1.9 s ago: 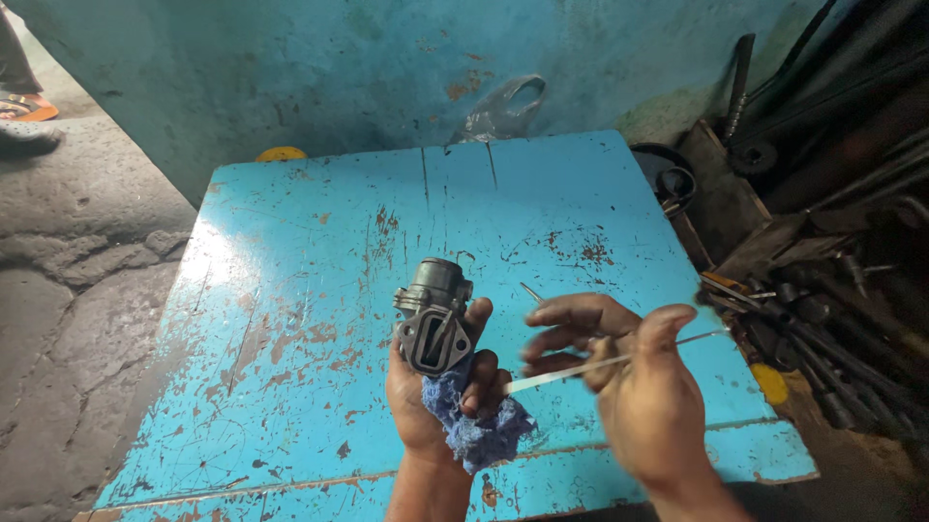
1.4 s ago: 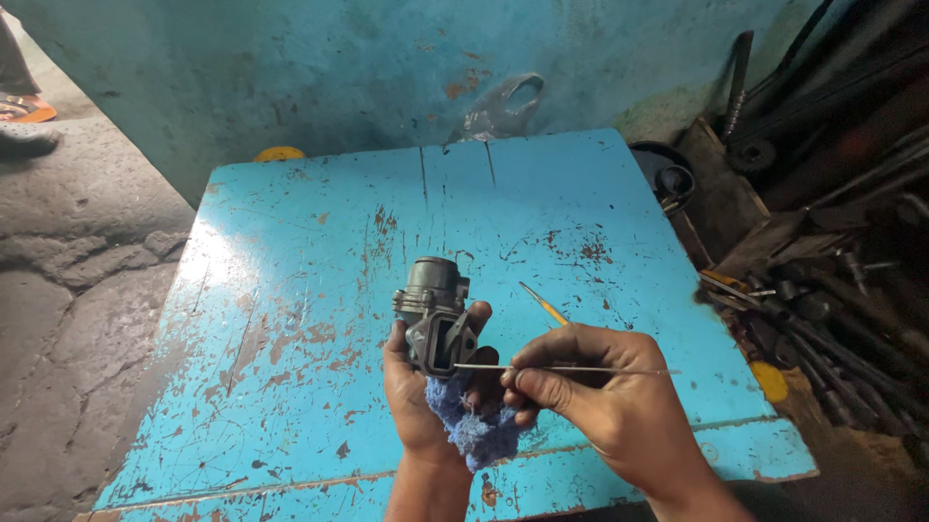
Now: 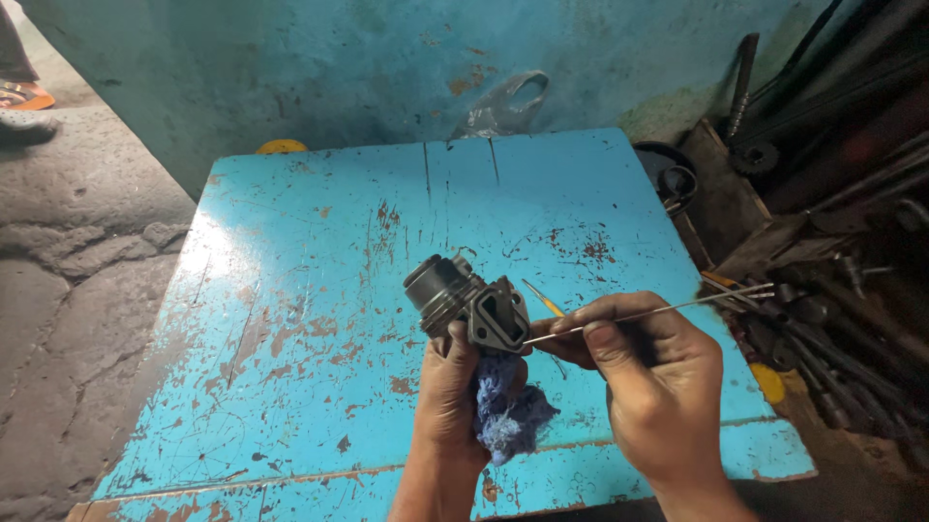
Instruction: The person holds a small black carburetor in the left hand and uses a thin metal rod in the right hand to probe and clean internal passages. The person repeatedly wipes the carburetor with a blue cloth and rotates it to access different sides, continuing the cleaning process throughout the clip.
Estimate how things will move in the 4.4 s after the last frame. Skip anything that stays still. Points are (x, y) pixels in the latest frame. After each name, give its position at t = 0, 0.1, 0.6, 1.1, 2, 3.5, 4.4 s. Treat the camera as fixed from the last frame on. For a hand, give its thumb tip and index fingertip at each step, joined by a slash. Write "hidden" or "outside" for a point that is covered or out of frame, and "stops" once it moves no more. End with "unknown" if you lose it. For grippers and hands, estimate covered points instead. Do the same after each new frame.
small black carburetor: (464, 302) (465, 303) (452, 303) (434, 298) (472, 310) (492, 326) (494, 324)
thin metal rod: (649, 312) (647, 312) (632, 313) (597, 335) (663, 344) (643, 313) (620, 307)
blue cloth: (507, 407) (506, 408) (486, 404) (487, 398) (502, 423) (505, 431) (510, 438)
left hand: (455, 320)/(496, 310) (463, 318)/(492, 303) (492, 332)/(457, 273) (427, 318)/(456, 284) (444, 326)/(493, 302) (454, 322)/(496, 325) (461, 325)/(520, 337)
right hand: (589, 322)/(576, 318) (587, 322)/(575, 320) (572, 323)/(558, 322) (566, 334)/(552, 323) (588, 332)/(576, 325) (579, 321)/(567, 320) (584, 313)/(574, 310)

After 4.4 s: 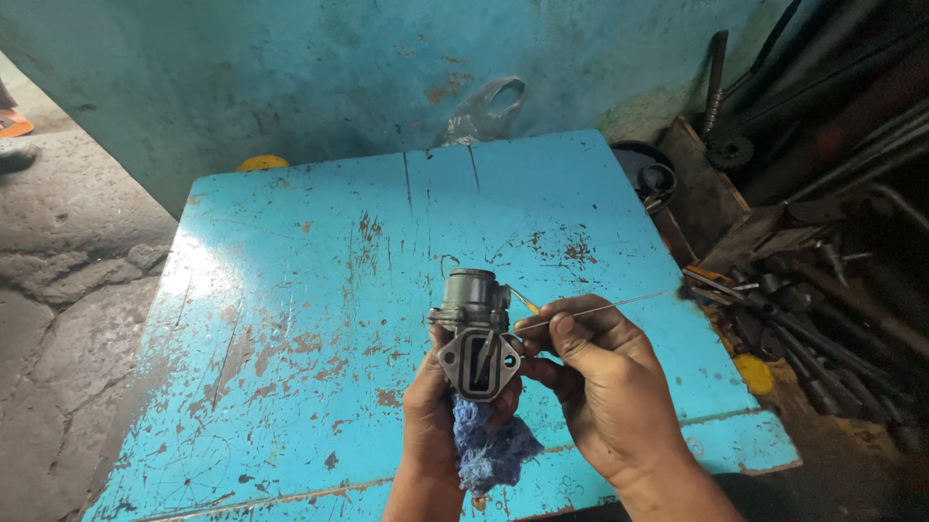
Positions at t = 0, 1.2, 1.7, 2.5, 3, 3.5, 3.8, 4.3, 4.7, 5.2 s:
small black carburetor: (473, 332) (473, 331) (466, 324) (474, 330) (483, 331) (449, 310) (482, 371) (473, 353) (468, 346) (457, 345)
thin metal rod: (595, 310) (619, 338) (612, 332) (611, 342) (612, 347) (548, 353) (560, 341) (579, 323) (591, 323) (581, 331)
blue cloth: (492, 447) (491, 443) (487, 434) (493, 439) (498, 437) (473, 407) (480, 421) (496, 455) (498, 446) (493, 443)
left hand: (439, 335)/(500, 344) (433, 328)/(498, 349) (439, 334)/(491, 334) (436, 327)/(494, 340) (450, 332)/(501, 340) (411, 304)/(460, 297) (392, 302)/(434, 296) (422, 327)/(494, 342) (414, 321)/(493, 339) (404, 323)/(484, 347)
right hand: (560, 318)/(551, 315) (546, 335)/(534, 332) (538, 342)/(527, 339) (539, 336)/(529, 326) (549, 333)/(532, 328) (508, 331)/(498, 320) (501, 316)/(500, 307) (538, 337)/(526, 344) (545, 334)/(527, 334) (536, 338)/(522, 324)

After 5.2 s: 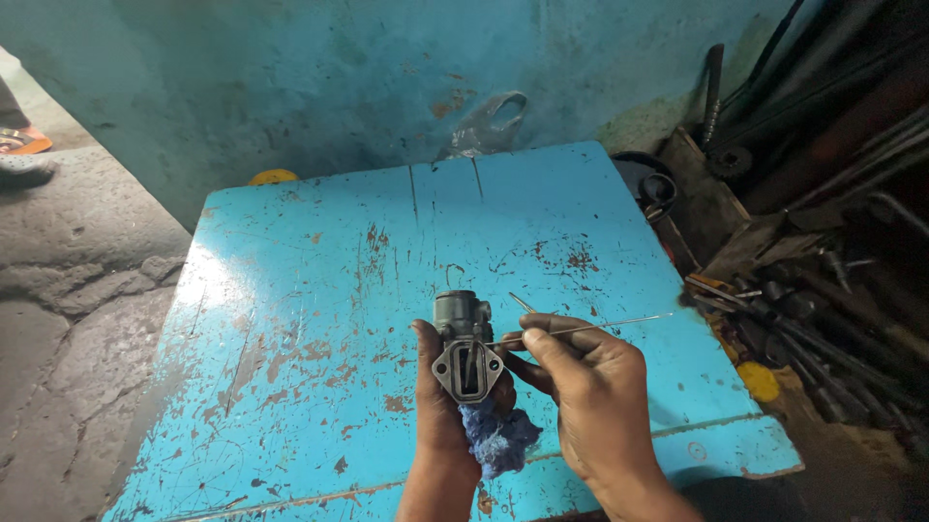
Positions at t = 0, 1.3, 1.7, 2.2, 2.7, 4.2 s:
small black carburetor: (463, 345) (463, 343) (467, 349) (473, 348) (484, 353) (414, 337)
thin metal rod: (581, 329) hidden hidden hidden (547, 324) hidden
blue cloth: (498, 438) (499, 407) (497, 413) (501, 416) (510, 411) (488, 396)
left hand: (412, 324)/(488, 346) (415, 327)/(474, 323) (425, 328)/(480, 329) (434, 322)/(492, 324) (458, 327)/(497, 332) (362, 325)/(427, 319)
right hand: (537, 336)/(524, 324) (502, 371)/(499, 351) (496, 374)/(480, 342) (502, 370)/(490, 354) (509, 360)/(507, 353) (530, 361)/(537, 367)

